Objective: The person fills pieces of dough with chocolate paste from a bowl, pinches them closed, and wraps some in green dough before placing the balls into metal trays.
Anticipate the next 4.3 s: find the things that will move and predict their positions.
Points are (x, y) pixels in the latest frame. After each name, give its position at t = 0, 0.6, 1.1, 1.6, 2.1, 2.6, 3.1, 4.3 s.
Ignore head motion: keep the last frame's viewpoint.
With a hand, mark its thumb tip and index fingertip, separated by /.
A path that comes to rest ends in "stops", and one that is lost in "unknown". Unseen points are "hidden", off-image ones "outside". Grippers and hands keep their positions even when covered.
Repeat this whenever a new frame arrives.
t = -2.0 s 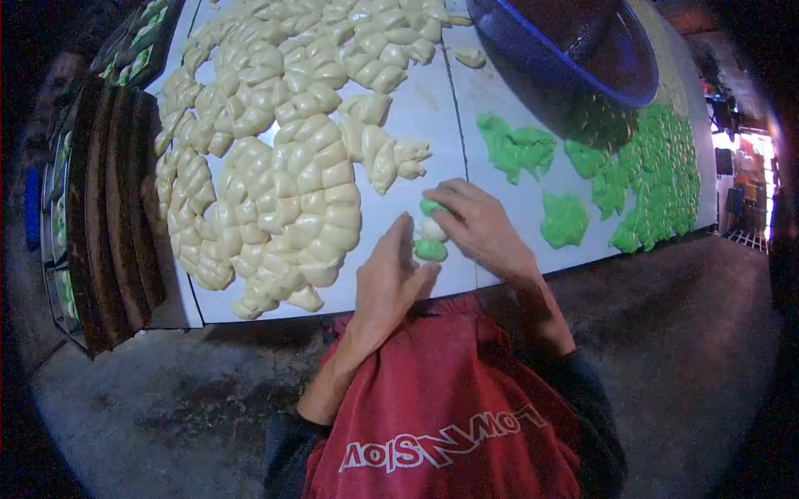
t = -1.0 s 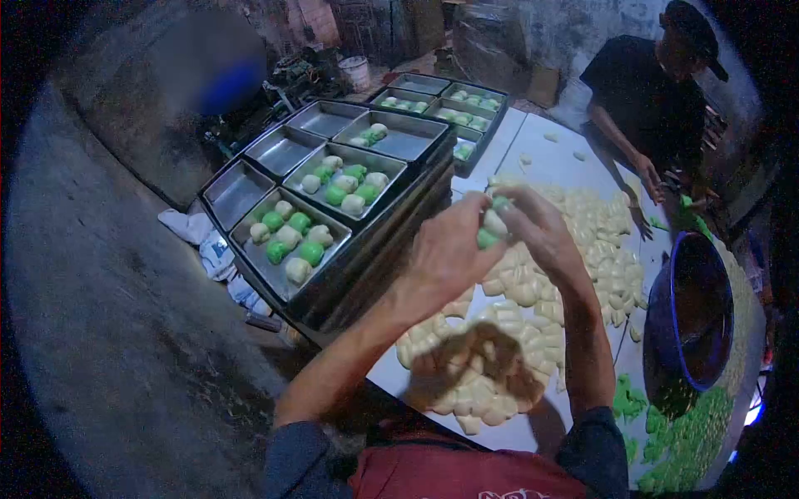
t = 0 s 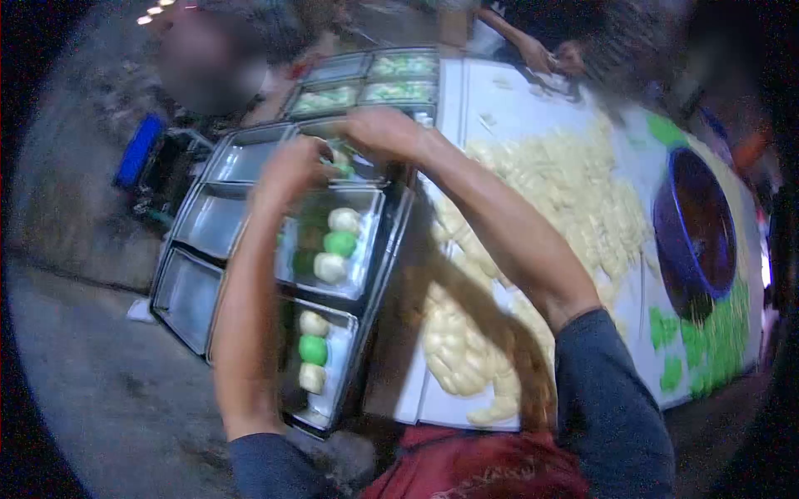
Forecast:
cream dough piece: (616, 329) (616, 329) (610, 330) (624, 336) (650, 337) (640, 348) (645, 362) (653, 379)
left hand: (334, 175)/(324, 159) (434, 377)/(423, 311) (612, 343)/(625, 321) (622, 341)/(623, 333) (654, 364)/(658, 327) (648, 352)/(647, 347) (650, 376)/(652, 356) (664, 392)/(665, 372)
right hand: (352, 140)/(336, 131) (635, 338)/(632, 332) (627, 342)/(631, 331) (634, 345)/(633, 340) (668, 339)/(666, 329) (650, 354)/(650, 345) (657, 363)/(654, 353) (666, 382)/(666, 373)

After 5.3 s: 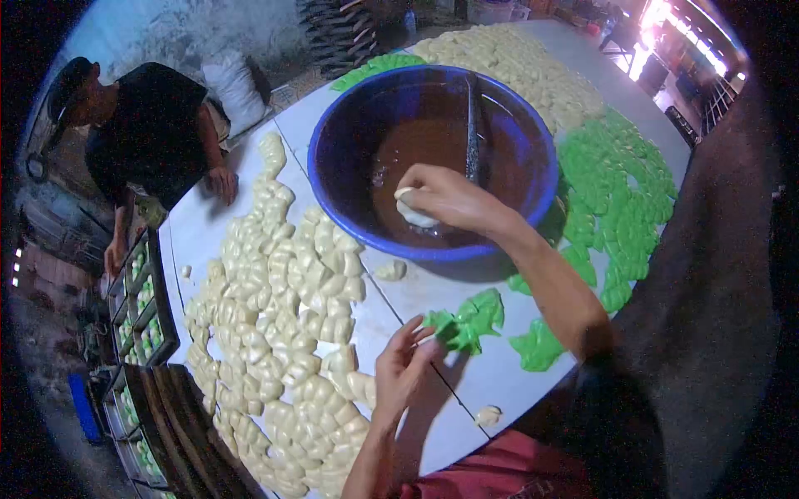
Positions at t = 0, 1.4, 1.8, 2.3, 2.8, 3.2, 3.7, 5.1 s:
cream dough piece: (416, 208) (402, 357) (393, 393) (414, 403) (415, 414) (430, 399) hidden hidden
green dough piece: hidden hidden hidden hidden hidden (484, 313) (488, 301) (513, 301)
left hand: (433, 345)/(420, 317) (396, 370)/(396, 352) (380, 375)/(390, 367) (408, 405)/(413, 387) (392, 409)/(395, 395) (424, 411)/(419, 389) (471, 311)/(468, 295) (499, 315)/(494, 275)
right hand: (404, 197)/(407, 196) (410, 377)/(409, 355) (401, 413)/(394, 396) (413, 396)/(422, 384) (423, 424)/(417, 409) (499, 341)/(498, 330) (485, 302)/(488, 290) (509, 310)/(506, 298)

